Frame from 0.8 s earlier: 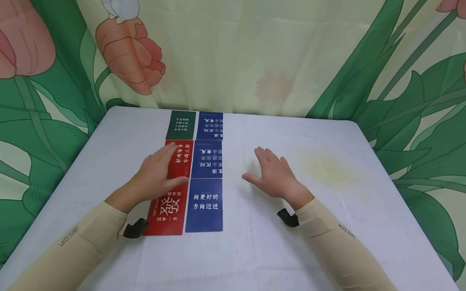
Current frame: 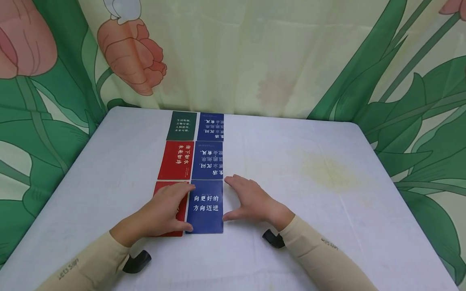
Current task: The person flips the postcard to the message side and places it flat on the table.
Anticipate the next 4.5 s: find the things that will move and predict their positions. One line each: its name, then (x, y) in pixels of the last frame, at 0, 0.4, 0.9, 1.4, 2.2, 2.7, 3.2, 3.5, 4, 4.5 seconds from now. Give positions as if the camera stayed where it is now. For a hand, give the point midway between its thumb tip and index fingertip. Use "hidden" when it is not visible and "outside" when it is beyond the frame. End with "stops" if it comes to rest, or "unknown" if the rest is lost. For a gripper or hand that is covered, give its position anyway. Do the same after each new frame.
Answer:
blue postcard with white back: (205, 206) (205, 206) (206, 206) (206, 204) (207, 204) (207, 201) (207, 196) (207, 190) stops
left hand: (194, 211) (195, 219) (195, 220) (196, 219) (194, 213) (193, 211) (193, 204) (192, 196) (191, 193) (193, 190)
right hand: (225, 199) (221, 211) (221, 214) (221, 213) (224, 200) (225, 196) (227, 191) (230, 187) (229, 190) (226, 186)

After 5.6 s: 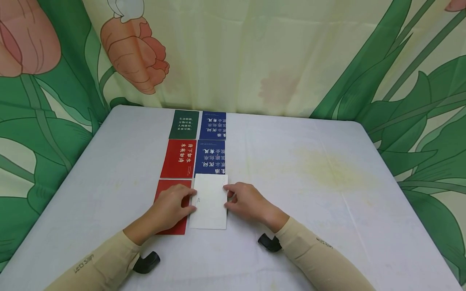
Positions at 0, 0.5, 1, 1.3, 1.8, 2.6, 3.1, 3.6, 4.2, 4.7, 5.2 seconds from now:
left hand: (197, 204) (197, 207) (196, 208) (196, 207) (197, 207) (202, 174) (207, 163) stops
right hand: (227, 197) (225, 201) (225, 203) (225, 202) (225, 200) (224, 176) (222, 164) (222, 165) (222, 166) (223, 166) (224, 162)

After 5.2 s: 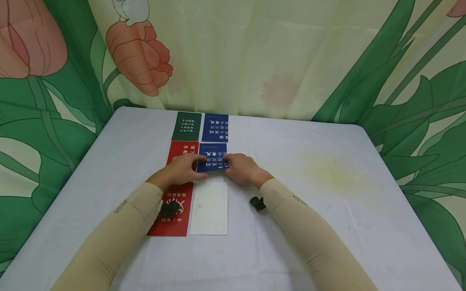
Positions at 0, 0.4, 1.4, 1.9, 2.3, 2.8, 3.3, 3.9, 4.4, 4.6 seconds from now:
left hand: (208, 168) (205, 168) (205, 161) (202, 151) (201, 148) (201, 146) (205, 152) (205, 154) stops
right hand: (226, 164) (227, 163) (232, 159) (232, 155) (232, 153) (232, 152) (230, 150) (228, 154) stops

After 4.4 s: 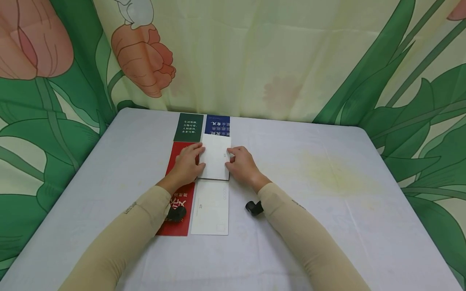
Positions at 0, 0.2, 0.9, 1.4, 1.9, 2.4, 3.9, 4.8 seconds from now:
left hand: (207, 157) (207, 157) (205, 161) (205, 162) (205, 162) (206, 163) (203, 132) (209, 132)
right hand: (230, 156) (230, 157) (231, 158) (228, 161) (227, 161) (227, 162) (240, 131) (233, 131)

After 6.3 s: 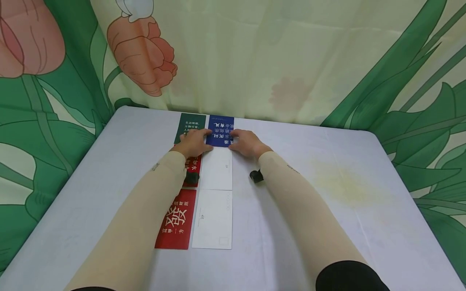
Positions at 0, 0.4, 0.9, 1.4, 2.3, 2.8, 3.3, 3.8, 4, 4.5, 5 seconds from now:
left hand: (214, 139) (214, 137) (214, 138) (214, 134) (212, 130) (210, 128) (207, 119) (210, 121) (212, 123) (213, 129) (212, 133)
right hand: (232, 140) (231, 139) (232, 138) (231, 137) (236, 129) (237, 126) (238, 119) (237, 121) (235, 123) (235, 128) (234, 132)

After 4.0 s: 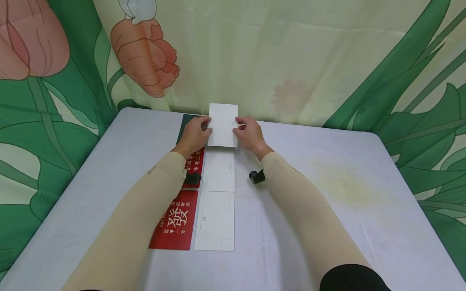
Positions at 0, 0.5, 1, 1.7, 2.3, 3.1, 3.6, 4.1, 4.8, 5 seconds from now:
left hand: (213, 124) (214, 130) (214, 134) (213, 137) (213, 137) (213, 137) (213, 132) (204, 148) (180, 193) (175, 204)
right hand: (237, 124) (236, 129) (236, 132) (235, 136) (233, 138) (233, 137) (235, 134) (231, 145) (200, 200) (194, 211)

